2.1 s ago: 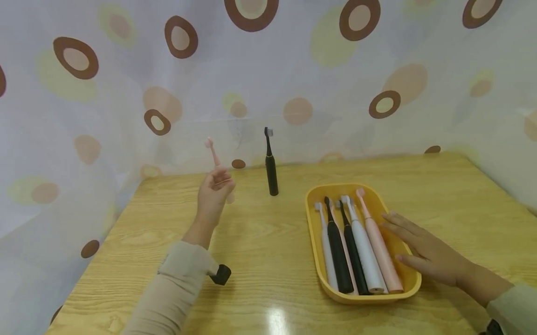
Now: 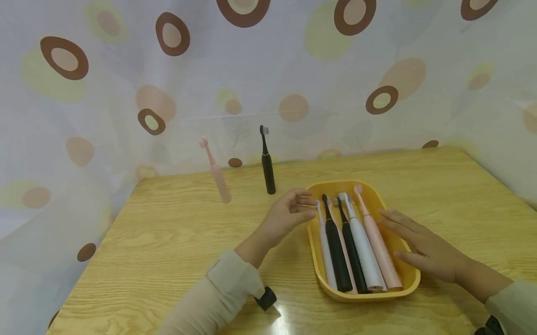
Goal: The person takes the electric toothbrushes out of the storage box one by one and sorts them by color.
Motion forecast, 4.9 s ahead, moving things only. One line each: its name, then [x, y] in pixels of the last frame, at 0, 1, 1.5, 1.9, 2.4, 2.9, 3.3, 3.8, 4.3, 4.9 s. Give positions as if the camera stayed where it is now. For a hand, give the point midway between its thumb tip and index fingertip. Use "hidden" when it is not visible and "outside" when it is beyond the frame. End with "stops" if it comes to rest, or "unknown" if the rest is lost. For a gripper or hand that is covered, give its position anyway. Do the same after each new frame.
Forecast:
left hand: [319, 201] [347, 203] [353, 197] [358, 199] [359, 203] [361, 205] [363, 207] [362, 200] [356, 200] [366, 217]

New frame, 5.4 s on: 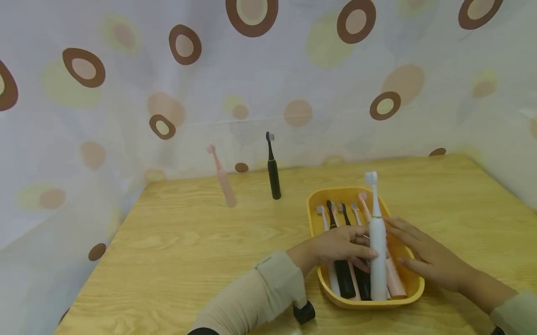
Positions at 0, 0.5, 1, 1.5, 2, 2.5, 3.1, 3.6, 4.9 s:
white electric toothbrush: [378, 236] [375, 231] [372, 225] [352, 208] [320, 197] [287, 189] [253, 187] [225, 185] [177, 184]
left hand: [381, 241] [378, 237] [376, 232] [359, 214] [329, 204] [298, 196] [266, 193] [238, 191] [194, 187]

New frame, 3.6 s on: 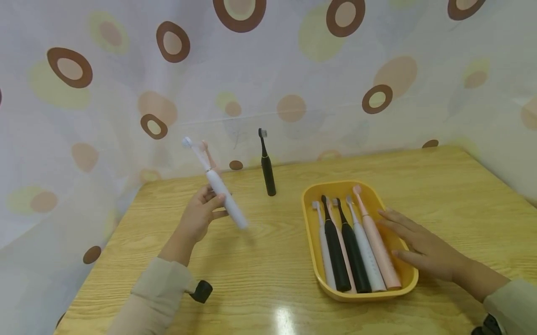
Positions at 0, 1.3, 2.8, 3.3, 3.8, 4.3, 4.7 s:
white electric toothbrush: [218, 183] [171, 184] [167, 190] stops
left hand: [232, 189] [188, 187] [182, 194] [183, 193] [181, 194] [178, 197] [183, 202]

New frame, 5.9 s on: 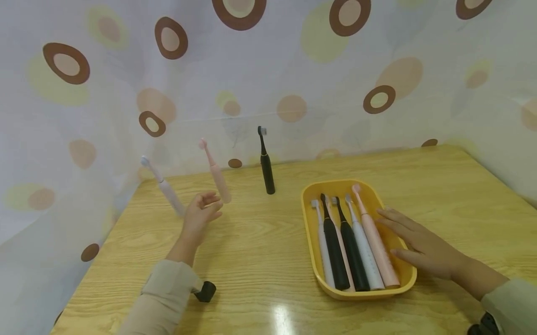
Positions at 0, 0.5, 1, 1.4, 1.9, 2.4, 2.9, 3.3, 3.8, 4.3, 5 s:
black electric toothbrush: [331, 239] [331, 239] [331, 239] [331, 239] [331, 239] [331, 239] [331, 239] [331, 239] [333, 240] [339, 235] [343, 229]
left hand: [227, 197] [245, 194] [266, 193] [287, 194] [305, 195] [318, 192] [328, 188] [336, 194] [341, 197] [340, 195] [353, 216]

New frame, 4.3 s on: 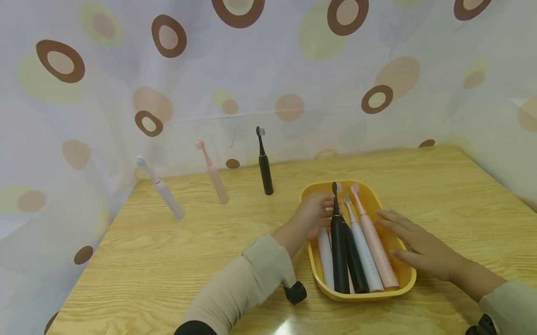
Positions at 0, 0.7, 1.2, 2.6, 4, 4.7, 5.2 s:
black electric toothbrush: [338, 236] [343, 230] [348, 229] [309, 185] [260, 171] [255, 169] [254, 170]
left hand: [339, 196] [352, 217] [353, 224] [315, 183] [269, 170] [264, 170] [263, 170]

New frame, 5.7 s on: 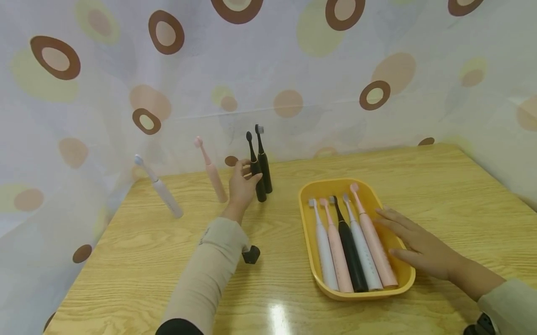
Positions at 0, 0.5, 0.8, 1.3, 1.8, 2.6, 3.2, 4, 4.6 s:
left hand: [264, 168] [265, 168] [262, 167] [255, 169] [259, 174] [299, 184] [328, 194] [351, 195] [358, 193]

